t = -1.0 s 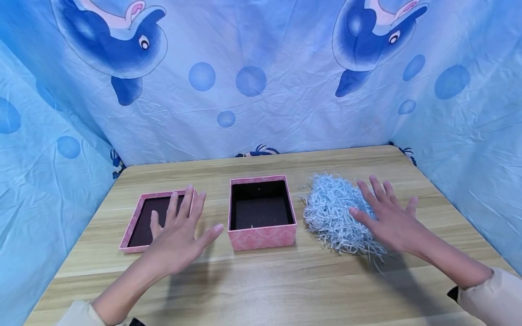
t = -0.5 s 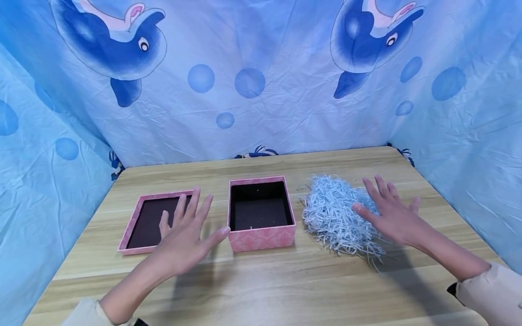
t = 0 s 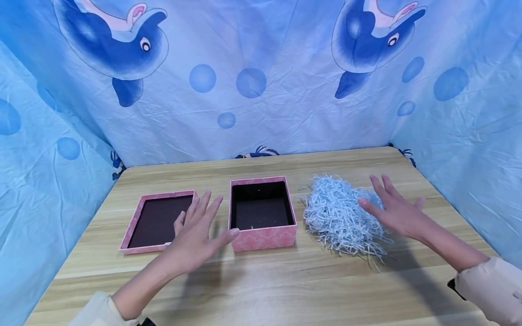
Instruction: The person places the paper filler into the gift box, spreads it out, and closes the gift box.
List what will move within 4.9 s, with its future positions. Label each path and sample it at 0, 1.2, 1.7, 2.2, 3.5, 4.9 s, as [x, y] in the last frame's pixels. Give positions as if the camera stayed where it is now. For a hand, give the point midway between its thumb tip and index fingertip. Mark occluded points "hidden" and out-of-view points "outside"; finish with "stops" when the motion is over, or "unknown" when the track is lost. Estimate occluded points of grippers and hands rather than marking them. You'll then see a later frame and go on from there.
light blue shredded paper filler: [342, 214] [342, 214] [342, 214] [342, 214] [337, 216] [349, 184]
left hand: [224, 213] [235, 217] stops
right hand: [366, 186] [358, 186] [347, 193] [336, 209] [340, 217] [363, 176]

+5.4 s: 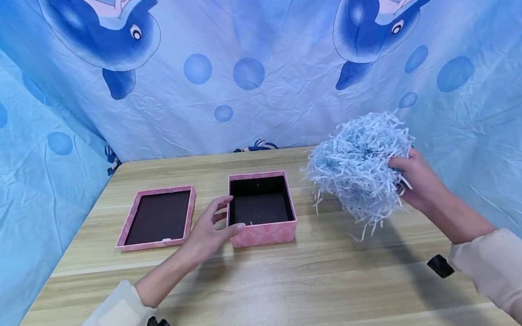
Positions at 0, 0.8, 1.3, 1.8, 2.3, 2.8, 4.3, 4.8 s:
light blue shredded paper filler: [353, 174] [356, 163] [353, 174] [356, 170] [358, 166] [366, 166] [348, 194] [338, 221]

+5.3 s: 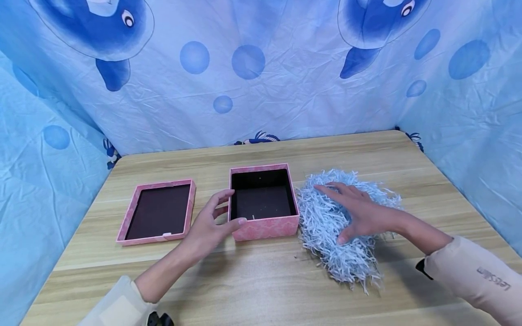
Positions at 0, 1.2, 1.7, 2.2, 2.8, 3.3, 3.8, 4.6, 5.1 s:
light blue shredded paper filler: [340, 222] [343, 219] [350, 189] [358, 173] [355, 159] [337, 156] [317, 152] [275, 167] [263, 190]
right hand: [322, 213] [337, 210] [353, 164] [372, 155] [376, 147] unknown

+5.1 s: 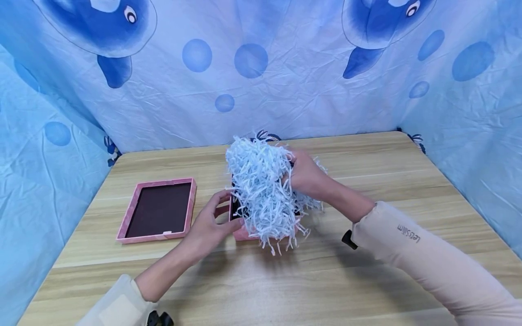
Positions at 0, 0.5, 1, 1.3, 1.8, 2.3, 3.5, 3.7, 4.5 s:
light blue shredded paper filler: [265, 190] [259, 198] [257, 198] [258, 199] [259, 200] [258, 200] [258, 200] [258, 200] [262, 202]
right hand: [267, 168] [250, 183] [256, 181] [255, 172] [237, 185] [250, 189] [261, 205] [257, 199] [230, 201]

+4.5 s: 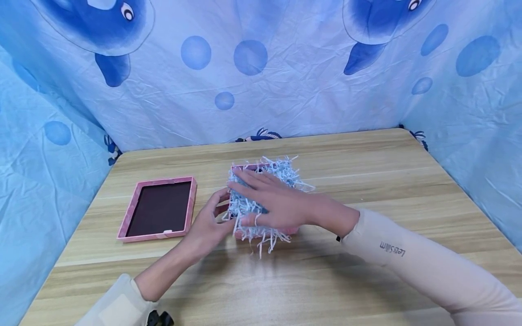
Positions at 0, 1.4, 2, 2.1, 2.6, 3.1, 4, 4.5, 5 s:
right hand: [229, 200] [241, 201] [236, 196] [236, 195] [246, 171] [260, 161] [257, 178] [241, 195] [237, 201]

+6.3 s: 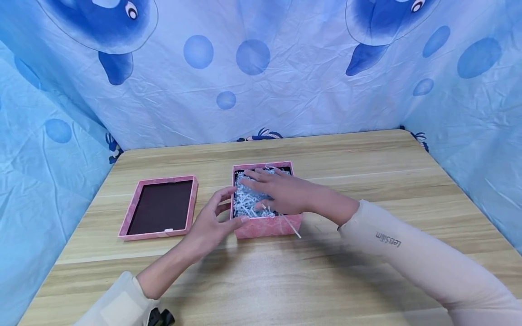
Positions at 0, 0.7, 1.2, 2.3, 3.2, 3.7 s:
right hand: [242, 195] [260, 207] [255, 200] [246, 203] [251, 183] [250, 182]

